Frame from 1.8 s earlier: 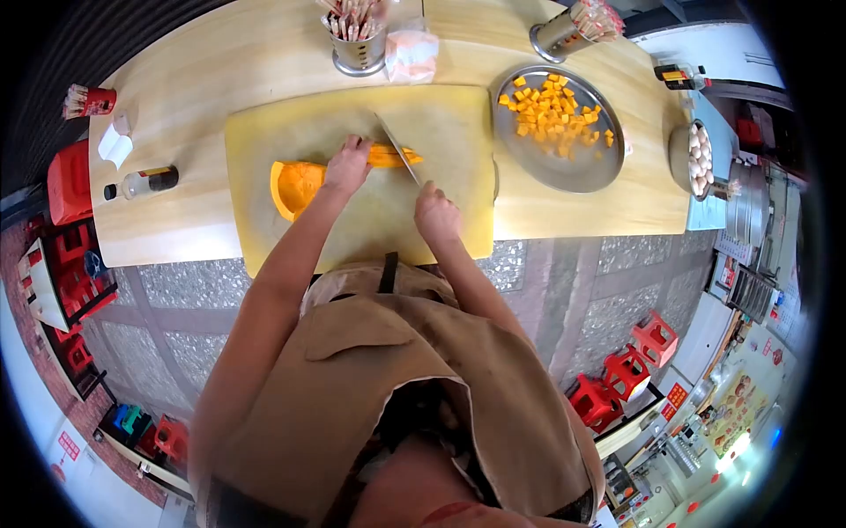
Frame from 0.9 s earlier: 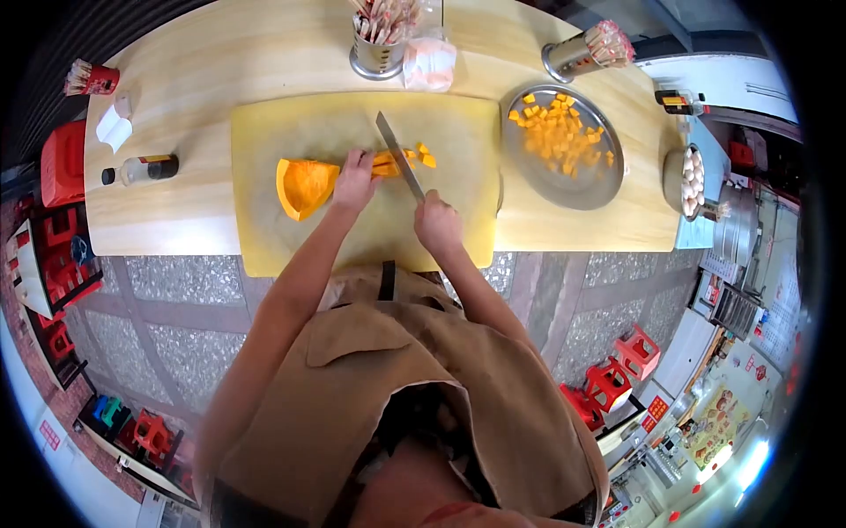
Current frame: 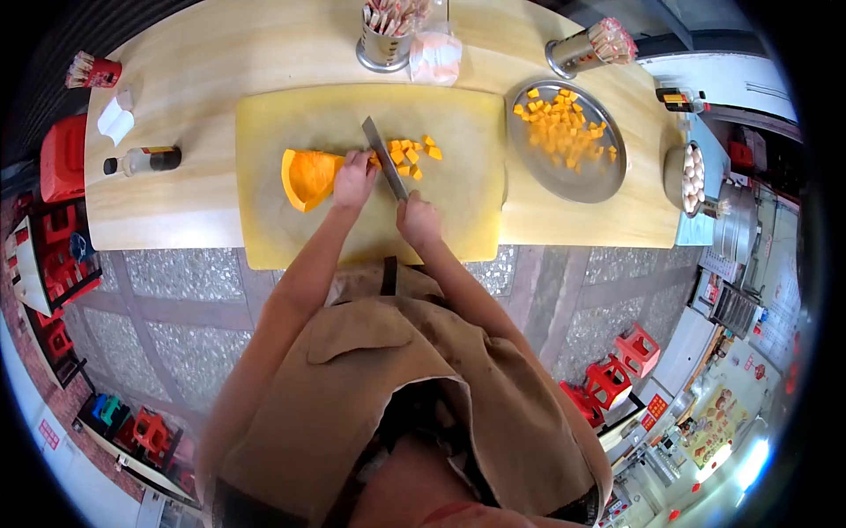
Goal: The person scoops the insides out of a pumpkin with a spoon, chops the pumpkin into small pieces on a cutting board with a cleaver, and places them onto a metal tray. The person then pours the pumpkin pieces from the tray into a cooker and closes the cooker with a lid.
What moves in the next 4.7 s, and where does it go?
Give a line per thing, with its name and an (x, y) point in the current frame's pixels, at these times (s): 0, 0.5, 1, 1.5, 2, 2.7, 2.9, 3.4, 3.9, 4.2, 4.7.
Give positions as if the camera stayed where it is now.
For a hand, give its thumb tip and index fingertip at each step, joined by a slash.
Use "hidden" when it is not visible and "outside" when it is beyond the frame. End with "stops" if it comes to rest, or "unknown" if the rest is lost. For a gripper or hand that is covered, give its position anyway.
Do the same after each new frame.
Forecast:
cleaver with wooden handle: (387, 161) (412, 185) (439, 220) (430, 180) (472, 184) (514, 207) (450, 170) (432, 140) stops
round metal lid (tray) with black handle: (567, 139) (567, 139) (567, 139) (567, 139) (567, 139) (567, 139) (567, 139) (566, 142) (519, 158) (495, 212) (495, 264)
bunch of pumpkin strips, diced: (403, 156) (413, 154) (417, 154) (428, 158) (498, 158) hidden hidden hidden hidden hidden hidden
pile of pumpkin cubes: (562, 125) (562, 125) (562, 125) (562, 125) (562, 125) (562, 125) (562, 125) (561, 132) (508, 146) (487, 207) (491, 253)
single pumpkin cube: hidden hidden hidden hidden (433, 145) (413, 155) (408, 158) (531, 164) hidden hidden hidden
left hand: (375, 166)/(371, 153) (362, 189)/(362, 174) (421, 155)/(401, 117) (437, 179)/(445, 142) (509, 163)/(512, 146) (414, 155)/(415, 138) (390, 167)/(395, 155) (505, 165)/(504, 153) (470, 169)/(466, 149) (416, 196)/(419, 176) (290, 188)/(279, 175)
right hand: (403, 201)/(413, 203) (450, 219)/(452, 205) (473, 250)/(477, 242) (433, 202)/(432, 216) (480, 205)/(474, 216) (528, 248)/(536, 240) (467, 212)/(481, 196) (562, 197)/(565, 184) (543, 240)/(540, 226) (510, 289)/(509, 283) (489, 337)/(492, 313)

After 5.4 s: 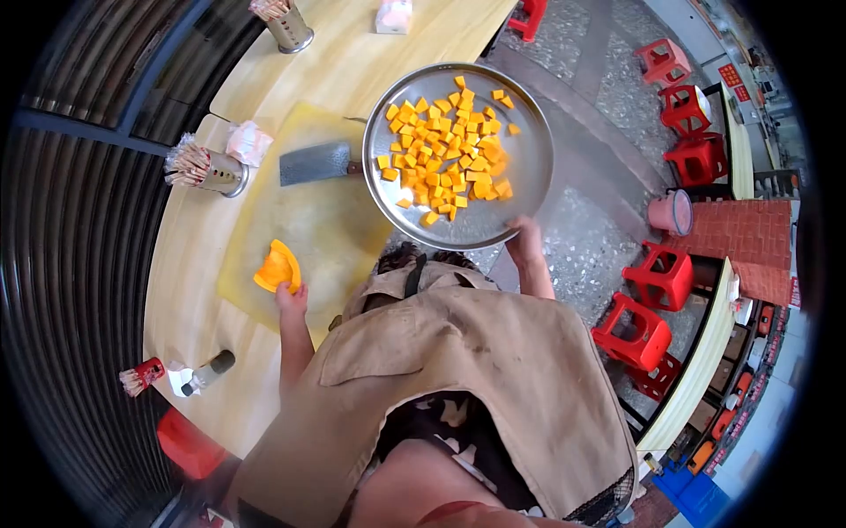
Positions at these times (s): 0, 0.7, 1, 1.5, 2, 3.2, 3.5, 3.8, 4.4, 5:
large pumpkin wedge: (278, 268) (396, 123) (516, 40) outside outside outside (691, 10) (733, 60) (754, 106) (776, 198)
round metal lid (tray) with black handle: (459, 156) (564, 142) (603, 89) (656, 56) (689, 57) (714, 35) (723, 48) (741, 87) (768, 140) (773, 214)
pile of pumpkin cubes: (446, 153) (556, 136) (596, 83) (653, 51) (687, 54) (713, 33) (723, 46) (741, 87) (768, 140) (771, 216)
left hand: (286, 281)/(287, 278) (395, 149)/(395, 134) (516, 55)/(507, 47) outside outside outside (691, 8)/(690, 8) (731, 57)/(732, 59) (753, 103)/(753, 106) (777, 194)/(776, 197)
right hand: (511, 222)/(510, 212) (585, 204)/(584, 202) (630, 138)/(626, 133) (671, 85)/(669, 83) (695, 72)/(693, 74) (714, 38)/(714, 39) (723, 49)/(723, 51) (739, 79)/(739, 82) (766, 133)/(766, 138) (775, 197)/(774, 202)

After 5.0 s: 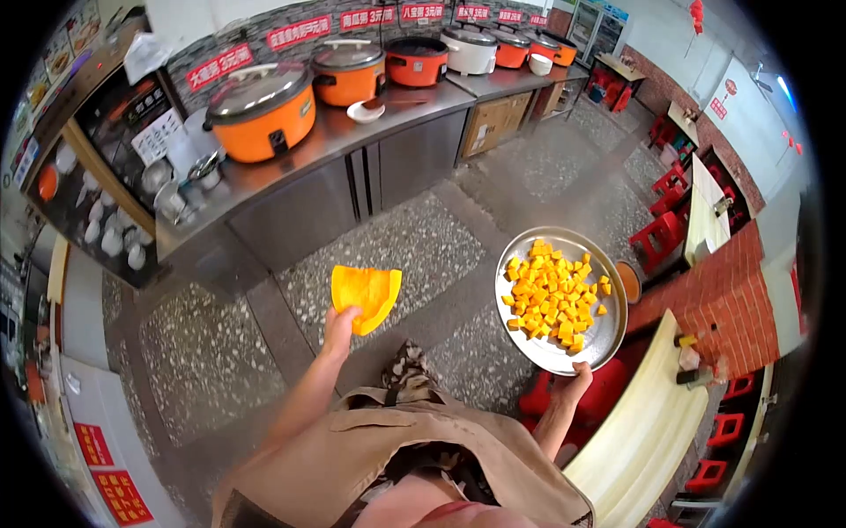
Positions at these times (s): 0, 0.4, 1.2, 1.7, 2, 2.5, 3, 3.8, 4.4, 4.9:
large pumpkin wedge: (365, 296) (371, 159) (439, 97) (441, 73) stops
round metal lid (tray) with black handle: (560, 301) (514, 115) (505, 62) (452, 24) (444, 23) (436, 20) (427, 20) (429, 18) (426, 15) (422, 13)
pile of pumpkin cubes: (553, 296) (506, 103) (499, 58) (452, 11) (441, 12) (433, 12) (439, 8) (431, 25) stops
left hand: (356, 311)/(359, 298) (367, 172)/(366, 168) (440, 100)/(433, 103) (463, 30)/(458, 23) (455, 35)/(452, 30) (441, 44)/(439, 42) (435, 20)/(437, 18) (418, 37)/(420, 34) (417, 29)/(413, 24) (426, 40)/(424, 38)
right hand: (576, 364)/(573, 345) (547, 151)/(544, 144) (535, 66)/(532, 67) (472, 20)/(470, 23) (459, 17)/(461, 21) (452, 14)/(453, 15) (439, 11)/(437, 11) stops

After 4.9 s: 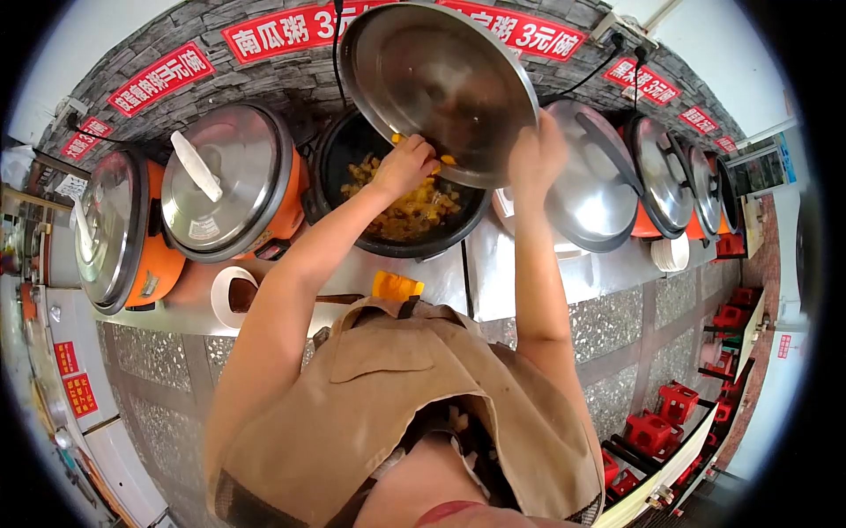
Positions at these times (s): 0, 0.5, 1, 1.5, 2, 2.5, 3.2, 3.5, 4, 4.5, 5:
large pumpkin wedge: (397, 286) (397, 286) (397, 286) (397, 286) (397, 286) (397, 286) (397, 286) (397, 286) (398, 296) (437, 312) (637, 357)
round metal lid (tray) with black handle: (440, 94) (433, 88) (444, 97) (525, 102) (495, 204) (444, 259) (398, 175) (398, 169) (405, 168) stops
left hand: (435, 165)/(431, 155) (440, 145)/(432, 138) (384, 133)/(388, 115) (380, 163)/(393, 150) (312, 221)/(314, 210) (372, 287)/(359, 268) (349, 270)/(336, 256) (335, 277)/(323, 261) (388, 290)/(373, 272) (425, 302)/(423, 291) (626, 347)/(622, 338)
right hand: (529, 128)/(530, 107) (524, 132)/(530, 113) (539, 151)/(549, 136) (608, 170)/(613, 163) (575, 252)/(569, 249) (478, 330)/(469, 324) (424, 258)/(414, 231) (419, 244)/(413, 218) (442, 281)/(444, 263) (533, 330)/(535, 322) (632, 368)/(626, 360)

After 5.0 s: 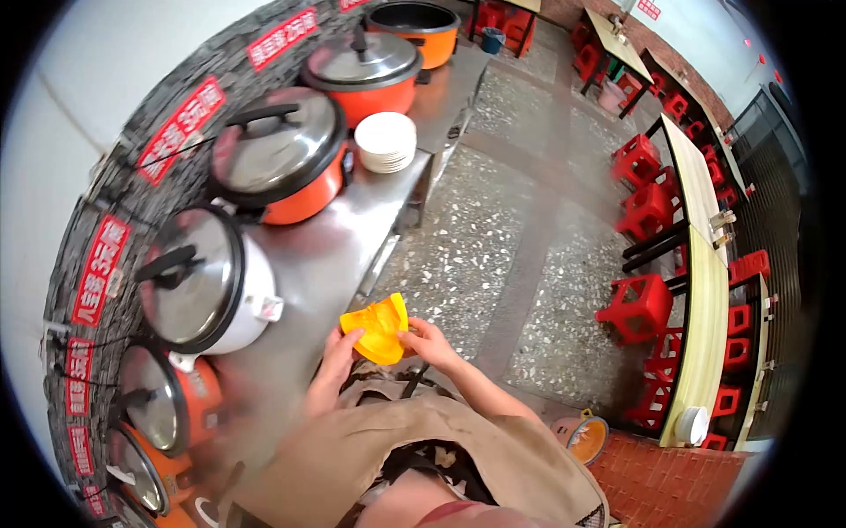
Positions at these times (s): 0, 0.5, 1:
large pumpkin wedge: (377, 329) (524, 130) (556, 56)
left hand: (359, 333)/(359, 322) (518, 124)/(516, 127) (553, 55)/(550, 56)
right hand: (399, 334)/(395, 328) (539, 137)/(532, 138) (566, 60)/(562, 60)

